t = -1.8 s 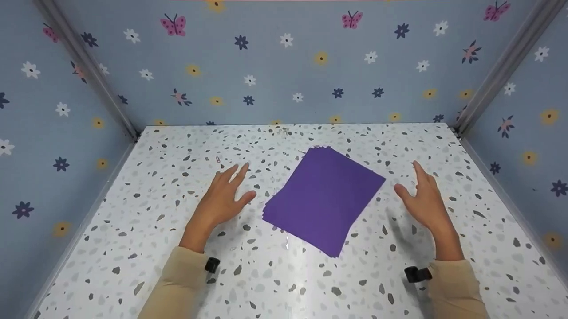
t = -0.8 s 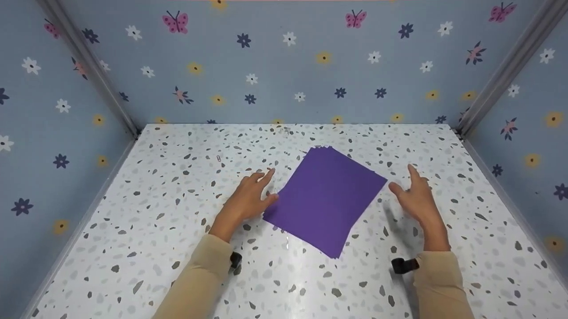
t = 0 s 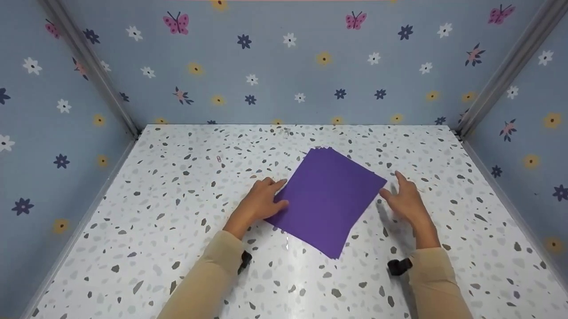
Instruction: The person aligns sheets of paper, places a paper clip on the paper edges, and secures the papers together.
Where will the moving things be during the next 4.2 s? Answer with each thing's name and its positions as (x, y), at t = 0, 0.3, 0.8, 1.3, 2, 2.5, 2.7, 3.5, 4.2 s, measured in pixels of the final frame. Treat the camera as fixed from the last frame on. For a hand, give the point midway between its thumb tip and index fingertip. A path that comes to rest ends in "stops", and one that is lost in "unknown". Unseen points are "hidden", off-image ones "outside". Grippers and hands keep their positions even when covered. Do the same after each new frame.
left hand: (281, 186) (282, 189) (283, 193) (284, 195) (283, 197) (284, 198) (284, 199) (285, 203) (283, 207)
right hand: (383, 176) (380, 177) (370, 177) (362, 178) (356, 181) (353, 178) (352, 177) (349, 174) (345, 173)

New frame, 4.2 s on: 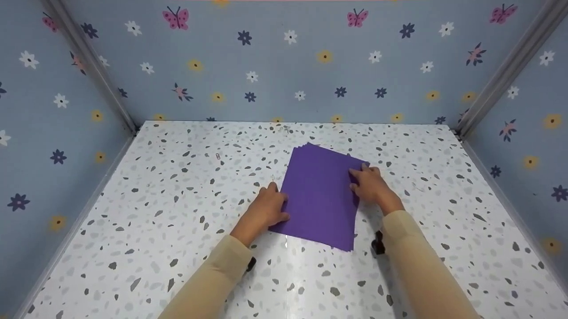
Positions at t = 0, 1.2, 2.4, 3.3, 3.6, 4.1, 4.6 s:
left hand: (282, 205) (276, 211) (274, 213) (274, 212) (274, 211) (271, 195) (265, 182)
right hand: (344, 171) (335, 171) (331, 169) (330, 170) (335, 169) (347, 172) (350, 172)

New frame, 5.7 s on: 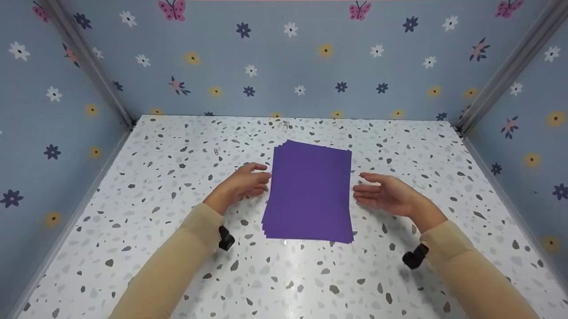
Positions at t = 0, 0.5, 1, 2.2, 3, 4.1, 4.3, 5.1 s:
right hand: (357, 173) (355, 173) (353, 172) (349, 172) (348, 172) (344, 172) stops

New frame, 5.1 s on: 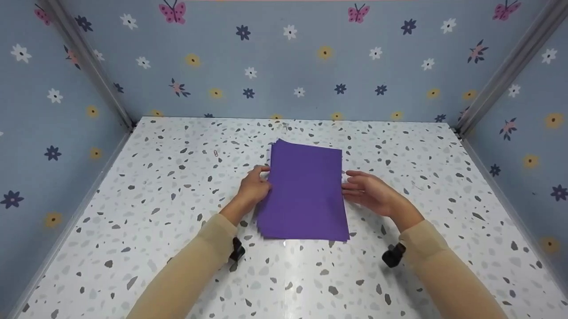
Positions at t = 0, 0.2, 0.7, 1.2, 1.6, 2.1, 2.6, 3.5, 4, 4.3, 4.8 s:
stack of purple paper sheets: (305, 189) (305, 189) (305, 188) (305, 187) (305, 186) (304, 184) (305, 178) (305, 171) (305, 169) (305, 168) (304, 165)
left hand: (263, 172) (263, 172) (263, 171) (263, 170) (263, 170) (262, 167) (262, 163) (260, 157) stops
right hand: (342, 173) (342, 173) (342, 173) (342, 173) (343, 173) (345, 172) (345, 169) (340, 159) (340, 156) stops

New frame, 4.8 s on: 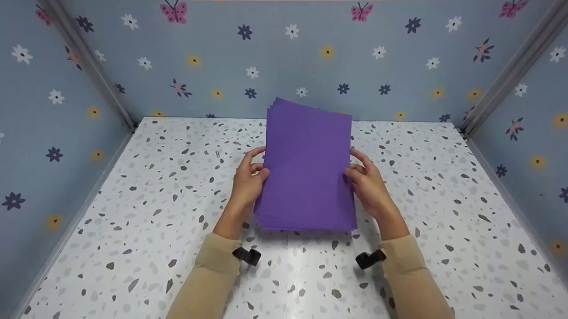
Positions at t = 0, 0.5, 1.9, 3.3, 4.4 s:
stack of purple paper sheets: (307, 166) (307, 161) (310, 153) (311, 147) (312, 144)
left hand: (260, 155) (259, 150) (260, 145) stops
right hand: (340, 155) (341, 152) (345, 147) (349, 144) (350, 143)

